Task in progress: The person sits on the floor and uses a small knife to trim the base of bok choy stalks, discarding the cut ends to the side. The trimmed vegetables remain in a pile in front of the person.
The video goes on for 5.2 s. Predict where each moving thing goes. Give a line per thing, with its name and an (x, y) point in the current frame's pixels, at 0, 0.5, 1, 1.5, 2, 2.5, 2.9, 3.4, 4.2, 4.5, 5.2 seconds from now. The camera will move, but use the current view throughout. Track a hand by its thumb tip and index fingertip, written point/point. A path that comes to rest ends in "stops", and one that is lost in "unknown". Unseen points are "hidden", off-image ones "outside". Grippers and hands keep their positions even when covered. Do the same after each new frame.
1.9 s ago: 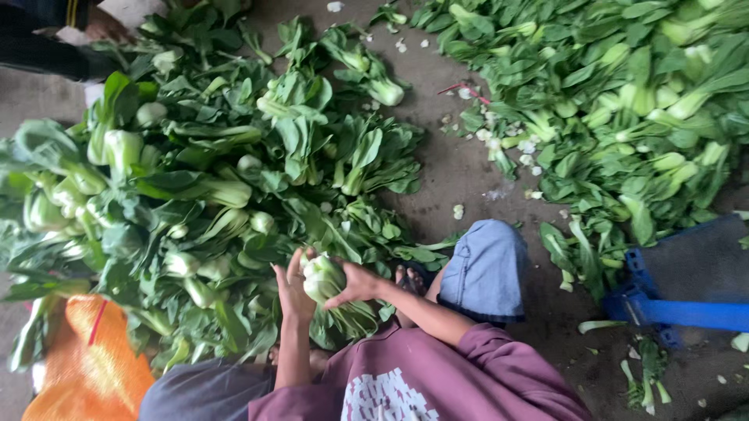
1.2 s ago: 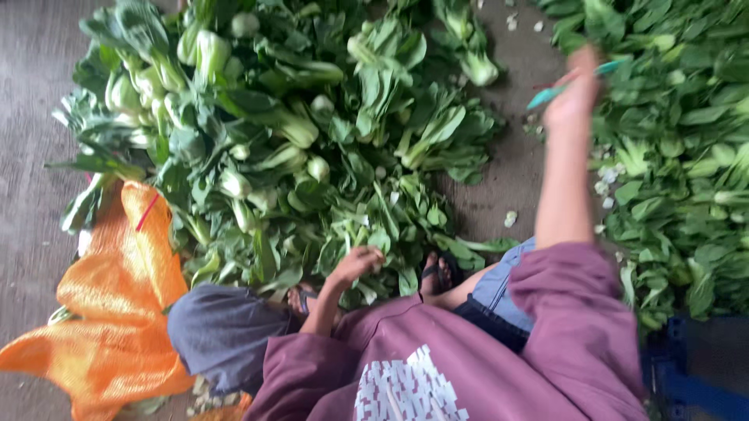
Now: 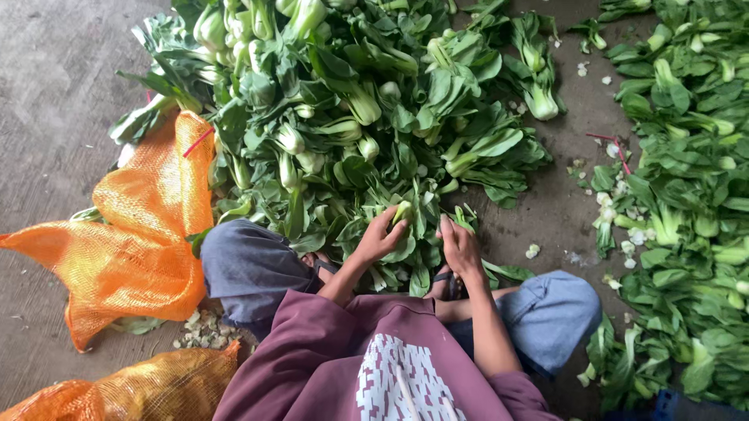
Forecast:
small knife with teal handle: (445, 225) (417, 227) (416, 232) (432, 223) (442, 240) (558, 150) (527, 128) (537, 187) (468, 218) (456, 211) (487, 195)
small bok choy: (401, 215) (405, 227) (407, 229) (413, 224) (424, 261) hidden hidden hidden hidden hidden hidden
large long bok choy: (480, 152) (480, 152) (480, 152) (480, 152) (480, 152) (480, 152) (487, 145) (469, 182) (443, 206) (430, 209) (396, 205)
left hand: (406, 223)/(405, 208) (412, 236)/(413, 229) (410, 240)/(413, 235) (408, 223)/(415, 218) (384, 207)/(382, 220) (413, 239)/(404, 229) (422, 224)/(410, 221) (482, 195)/(467, 169) (460, 225)/(440, 190) (455, 218)/(442, 191) (424, 195)/(418, 187)
right hand: (445, 221)/(440, 229) (432, 220)/(435, 235) (433, 221)/(438, 241) (413, 236)/(416, 219) (431, 254)/(431, 250) (544, 123)/(552, 126) (509, 113)/(514, 117) (520, 176)/(518, 177) (474, 227)/(482, 224) (474, 203)/(474, 215) (468, 195)/(469, 203)

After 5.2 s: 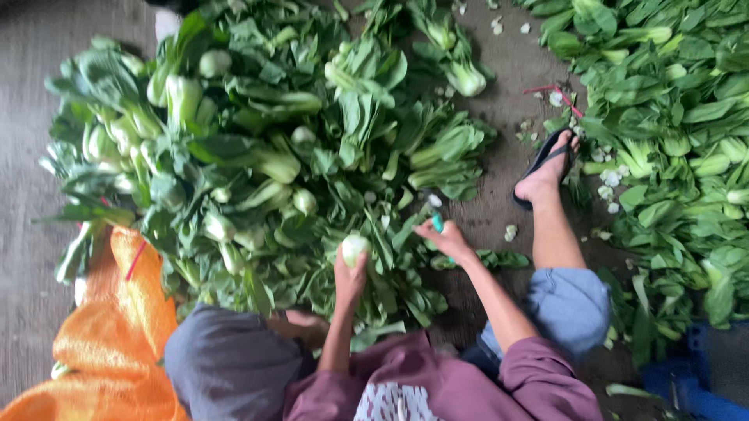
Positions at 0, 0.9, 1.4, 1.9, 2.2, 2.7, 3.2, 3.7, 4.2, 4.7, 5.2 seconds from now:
small knife with teal handle: (435, 219) (440, 200) (437, 253) (408, 260) (409, 255) (415, 243) (404, 257) (422, 261) (546, 146) (386, 215) (422, 169)
large long bok choy: (356, 251) (400, 260) (418, 270) (412, 269) (413, 271) (398, 267) (369, 268) (378, 244) hidden hidden hidden
bok choy with brownish base: (440, 179) (418, 206) (394, 248) (391, 246) (395, 246) (389, 252) (391, 264) (398, 269) hidden hidden hidden
slender bok choy stalk: hidden hidden hidden hidden hidden hidden hidden hidden hidden (357, 227) (341, 275)
left hand: (364, 252)/(358, 243) (416, 279)/(408, 248) (421, 322)/(415, 273) (414, 320)/(405, 266) (412, 317)/(405, 273) (404, 312)/(402, 271) (360, 279)/(368, 243) (329, 250)/(356, 244) (369, 239)/(382, 243) (401, 266)/(408, 264) (399, 261)/(403, 258)
right hand: (415, 227)/(421, 233) (419, 220)/(427, 194) (434, 268)/(432, 251) (420, 245)/(431, 257) (423, 239)/(430, 250) (414, 249)/(402, 247) (391, 268)/(397, 259) (397, 264)/(392, 262) (562, 123)/(535, 129) (371, 220)/(378, 222) (423, 176)/(421, 158)

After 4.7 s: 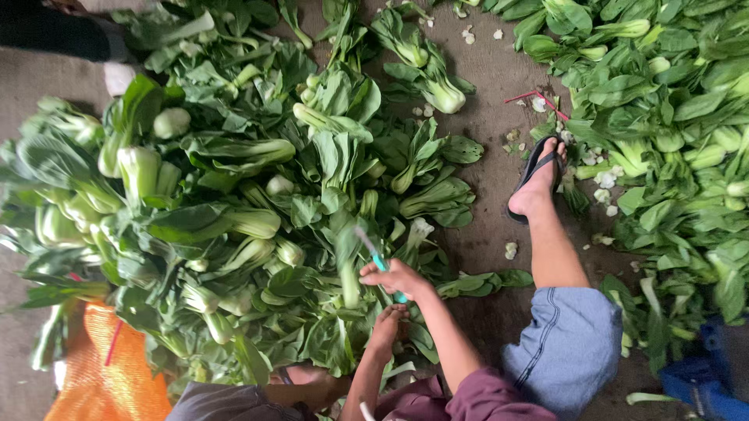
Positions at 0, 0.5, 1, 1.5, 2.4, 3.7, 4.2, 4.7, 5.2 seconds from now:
small knife with teal handle: (378, 260) (409, 198) (389, 190) (405, 195) (386, 288) (402, 319) (445, 283) (418, 304) (396, 326)
slender bok choy stalk: (349, 269) (338, 325) (338, 325) (338, 325) hidden hidden hidden hidden hidden
bunch of small bok choy: (434, 200) (434, 200) (405, 203) (414, 207) (365, 274) (377, 305) (377, 302) (381, 301) (387, 300)
left hand: (401, 306)/(408, 302) (398, 300)/(402, 295) (397, 301)/(402, 295) (396, 300)/(401, 295) (383, 319)/(367, 283) (385, 362)/(374, 331) (386, 351)/(376, 321) (389, 360)/(368, 315) (387, 347)/(365, 306)
right hand: (363, 268)/(370, 268) (411, 206)/(407, 187) (390, 207)/(396, 193) (424, 212)/(410, 181) (375, 328)/(365, 285) (415, 306)/(426, 310) (443, 269)/(451, 294) (405, 332)/(405, 302) (409, 340)/(404, 321)

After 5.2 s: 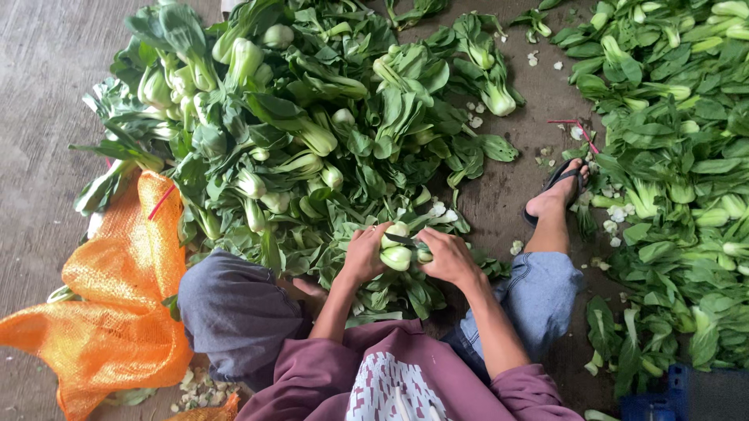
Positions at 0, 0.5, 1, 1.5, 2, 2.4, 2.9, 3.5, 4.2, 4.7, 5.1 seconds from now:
small knife with teal handle: (412, 243) (425, 237) (432, 231) (476, 215) (408, 253) (405, 249) (461, 228) (418, 253) (581, 143) (483, 181) (466, 193)
bunch of small bok choy: (398, 247) (399, 251) (405, 252) (410, 245) (398, 251) (398, 248) (412, 245) (395, 262) hidden hidden hidden
round-based bok choy: (332, 177) (332, 177) (332, 177) (332, 177) (332, 177) (332, 177) (332, 177) (332, 177) (332, 177) (325, 181) (311, 162)
left hand: (397, 262)/(390, 222) (398, 265)/(397, 227) (403, 278)/(406, 231) (394, 250)/(381, 225) (402, 260)/(400, 240) (404, 264)/(399, 244) (385, 239)/(369, 224) (367, 226)/(370, 239) (359, 183)/(344, 185) (343, 175)/(320, 182) (301, 163)/(288, 133)
right hand: (418, 258)/(420, 240) (434, 252)/(434, 233) (425, 258)/(414, 234) (451, 244)/(446, 220) (416, 264)/(413, 241) (407, 259)/(414, 232) (435, 241)/(444, 226) (393, 264)/(393, 253) (571, 136)/(561, 145) (474, 176)/(465, 182) (458, 188)/(449, 194)

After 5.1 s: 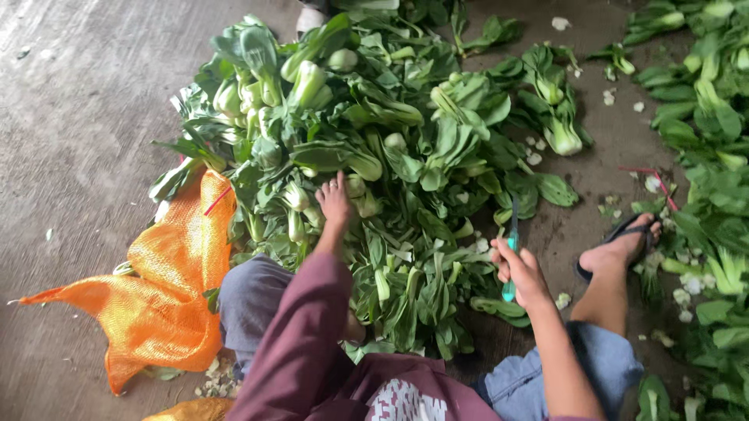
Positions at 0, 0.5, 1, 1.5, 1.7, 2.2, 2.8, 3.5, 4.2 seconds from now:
small knife with teal handle: (511, 248) (480, 251) (448, 254) (470, 241) (500, 221) (496, 228) (451, 258) (561, 279) (699, 305)
round-based bok choy: (356, 189) (410, 229) (433, 245) (434, 245) (476, 239) (477, 251) (455, 281) (442, 274) (652, 283)
plump bok choy: (356, 197) (356, 197) (356, 197) (356, 197) (356, 197) (390, 186) (476, 247) (453, 259) (678, 252)
pale-bulbed bok choy: hidden hidden hidden hidden hidden hidden (382, 214) (382, 214) (369, 198)
left hand: (345, 191)/(336, 161) (421, 246)/(417, 218) (444, 261)/(436, 237) (422, 233)/(432, 238) (424, 231)/(406, 228) (387, 210)/(380, 177) (454, 274)/(451, 236) (409, 237)/(434, 246) (378, 196)/(356, 195)
right hand: (503, 242)/(492, 246) (461, 243)/(459, 234) (464, 245)/(464, 255) (471, 245)/(464, 248) (475, 234)/(471, 232) (470, 261)/(476, 234) (456, 286)/(471, 262) (433, 280)/(441, 265) (698, 282)/(681, 256)

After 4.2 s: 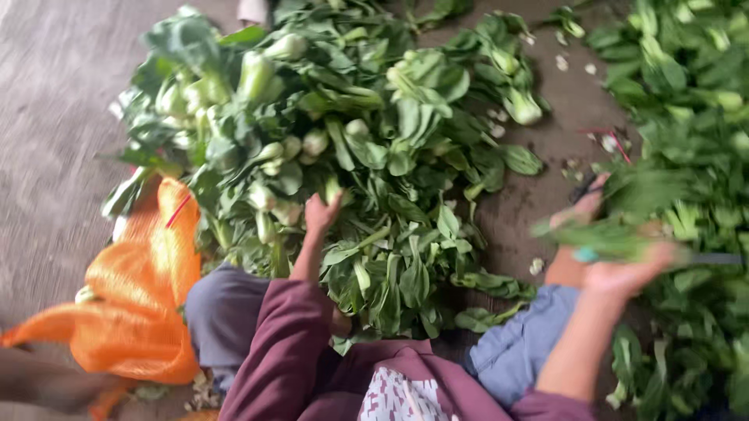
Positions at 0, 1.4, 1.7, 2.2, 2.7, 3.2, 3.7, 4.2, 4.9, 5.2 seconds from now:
small knife with teal handle: (650, 256) (435, 254) (399, 259) (419, 260) (429, 261) (435, 293) (463, 295) (472, 287) (420, 227) (441, 210)
pale-bulbed bok choy: (332, 189) (423, 289) (399, 304) (412, 282) (411, 280) (422, 289) (445, 274) (442, 277) hidden hidden
white-bulbed bok choy: hidden (371, 236) (385, 246) (391, 250) (392, 242) (418, 268) (443, 252) (447, 260) hidden hidden
left hand: (343, 186)/(320, 187) (374, 253)/(380, 218) (403, 271)/(393, 239) (405, 276)/(397, 244) (390, 237)/(389, 226) (358, 218)/(360, 238) (373, 234)/(362, 242) (316, 198)/(310, 189) (327, 187)/(304, 196) (315, 202)/(294, 207)
right hand: (647, 235)/(632, 212) (420, 285)/(433, 255) (407, 293)/(415, 259) (416, 278)/(425, 257) (406, 287)/(414, 252) (424, 268)/(425, 271) (468, 252)/(458, 252) (491, 233)/(484, 233) (407, 218)/(405, 213) (430, 206)/(427, 202)

